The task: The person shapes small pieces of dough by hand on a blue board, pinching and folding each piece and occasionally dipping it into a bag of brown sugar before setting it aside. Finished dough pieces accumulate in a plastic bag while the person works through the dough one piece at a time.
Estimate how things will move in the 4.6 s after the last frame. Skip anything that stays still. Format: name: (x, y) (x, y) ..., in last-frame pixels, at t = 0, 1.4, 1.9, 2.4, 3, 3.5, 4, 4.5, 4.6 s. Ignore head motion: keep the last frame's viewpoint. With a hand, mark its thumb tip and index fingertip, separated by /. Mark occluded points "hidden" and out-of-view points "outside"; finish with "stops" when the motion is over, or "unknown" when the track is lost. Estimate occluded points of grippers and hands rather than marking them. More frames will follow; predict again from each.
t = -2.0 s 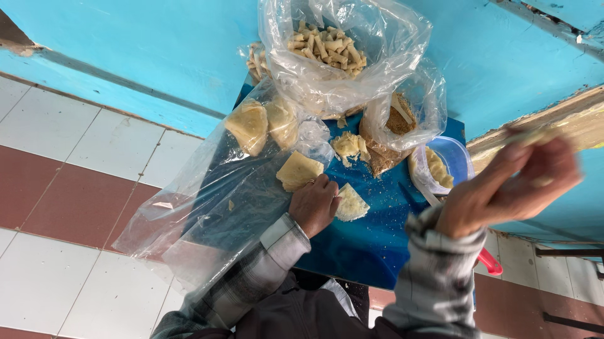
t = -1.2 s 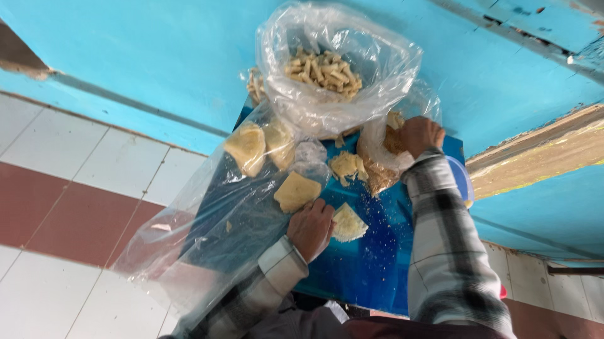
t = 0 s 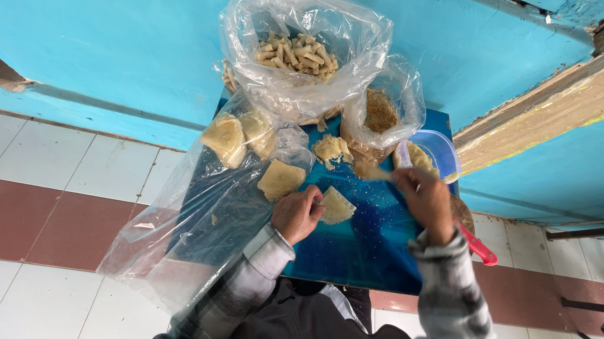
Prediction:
small white plastic spoon: (371, 172) (374, 113) stops
left hand: (323, 209)/(317, 200) (323, 209)/(321, 202) (322, 215)/(321, 205) (326, 215)/(325, 206) (327, 215)/(328, 207) (329, 215)/(328, 207) (333, 227)/(334, 210) (324, 217)/(326, 209) (325, 214)/(324, 209)
right hand: (397, 177)/(397, 172) (407, 125)/(412, 111) (351, 219)/(357, 214) (349, 217)/(355, 208) (350, 217)/(354, 211) (351, 216)/(355, 210) (341, 219)/(342, 209) (337, 222)/(335, 212) (335, 223)/(335, 213)

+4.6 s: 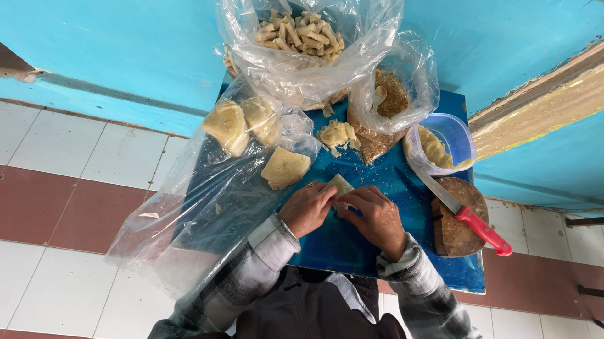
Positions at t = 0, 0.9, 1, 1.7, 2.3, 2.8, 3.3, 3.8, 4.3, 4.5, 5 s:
left hand: (332, 202)/(331, 196) (332, 195)/(330, 190) (331, 191)/(328, 190) (331, 198)/(327, 195) (325, 199)/(323, 192) (320, 189)/(326, 183) (323, 197)/(324, 194) (329, 205)/(325, 204) (330, 195)/(327, 194) (329, 189)/(325, 191) (334, 198)/(332, 192)
right hand: (342, 211)/(343, 200) (340, 197)/(340, 191) (339, 194)/(340, 188) (338, 199)/(337, 192) (337, 193)/(339, 189) (338, 197)/(339, 192) (340, 192)/(342, 186) stops

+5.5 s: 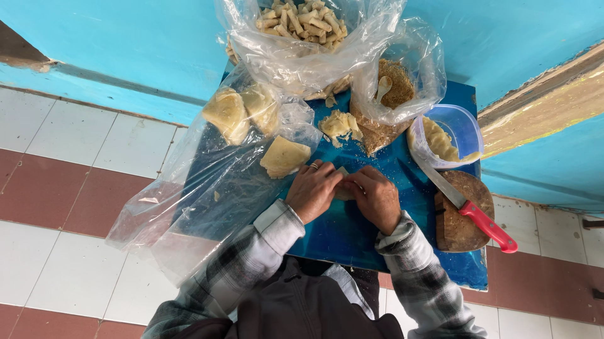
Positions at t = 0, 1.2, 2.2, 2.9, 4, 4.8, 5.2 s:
small white plastic spoon: (383, 89) (383, 89) hidden hidden (413, 112) (359, 195) (396, 93)
left hand: (333, 189)/(339, 180) (346, 170)/(345, 166) (347, 202)/(348, 199) (352, 210)/(351, 204) (337, 186)/(336, 184) (337, 200)/(338, 187) (338, 193)/(337, 188)
right hand: (348, 184)/(347, 178) (353, 173)/(354, 164) (421, 70)/(420, 63) (394, 99)/(398, 92) (436, 115)/(433, 115) (392, 209)/(380, 193) (413, 82)/(416, 100)

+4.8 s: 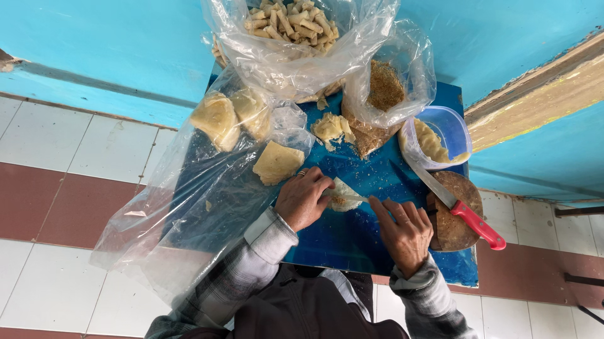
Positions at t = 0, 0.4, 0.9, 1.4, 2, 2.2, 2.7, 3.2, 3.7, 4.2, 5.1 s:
small white plastic spoon: (351, 197) (384, 93) (394, 122) (349, 197) (376, 181) (398, 100) (380, 84) stops
thin dough wrapper: (343, 197) (344, 197) (343, 198) (341, 195) (345, 196) (340, 195) (341, 195) (338, 192) (335, 188) stops
left hand: (329, 202)/(329, 189) (330, 195)/(329, 191) (327, 192)/(326, 187) (326, 199)/(327, 190) (337, 205)/(334, 194) (321, 197)/(316, 190) (324, 196)/(318, 194) (325, 196)/(319, 194) (327, 209)/(334, 198) (330, 191)/(329, 188) (329, 195)/(325, 195)
right hand: (384, 210)/(372, 195) (401, 82)/(404, 100) (416, 128)/(417, 126) (373, 203)/(370, 194) (397, 186)/(395, 179) (418, 112)/(420, 109) (358, 199)/(366, 193) (351, 196)/(357, 187) (340, 213)/(342, 192) (334, 197)/(337, 190) (337, 198)/(338, 192)

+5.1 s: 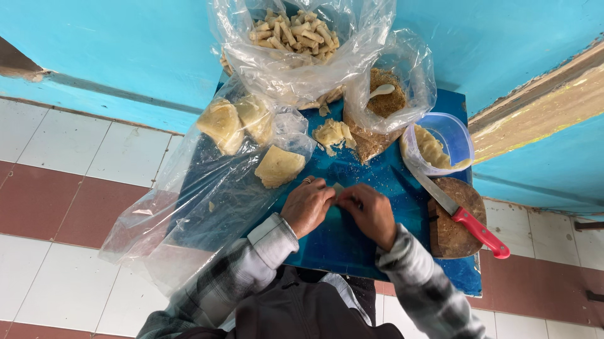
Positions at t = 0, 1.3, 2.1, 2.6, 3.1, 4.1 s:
stack of dough wrappers: (279, 167) (279, 167) (286, 164) (288, 164) stops
left hand: (332, 201)/(329, 200) (324, 177)/(328, 170) (279, 172)/(267, 155) (279, 174)/(275, 161) (280, 166)/(274, 153) (280, 174)/(278, 161)
right hand: (340, 203)/(342, 197) (337, 198)/(342, 172) (300, 176)/(294, 155) (303, 171)/(298, 158) (291, 178)/(293, 155) (323, 133)/(319, 132)

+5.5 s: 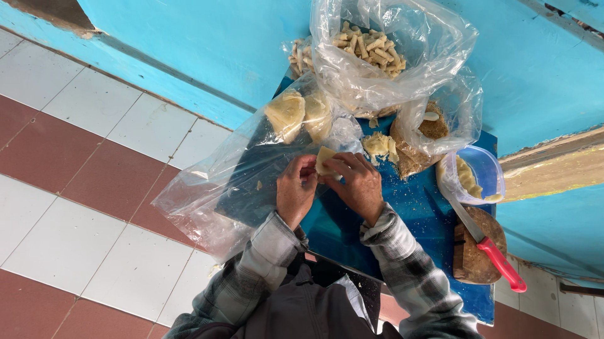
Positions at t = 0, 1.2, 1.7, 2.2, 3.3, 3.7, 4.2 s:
thin dough wrapper: hidden (366, 154) (368, 196) (370, 190) (370, 199) (366, 204) (367, 204)
thin dough wrapper: hidden (361, 157) (364, 198) (365, 192) (364, 220) (345, 227) (339, 230)
left hand: (314, 172)/(315, 157) (311, 170)/(311, 155) (345, 209)/(349, 201) (349, 215)/(365, 204) (348, 221)/(345, 217) (339, 226)/(337, 224) (333, 213)/(331, 212)
right hand: (324, 180)/(329, 165) (381, 152)/(377, 153) (361, 210)/(366, 197) (375, 194)/(377, 187) (361, 241)/(361, 227) (373, 226)/(378, 215) (371, 214)/(374, 211)

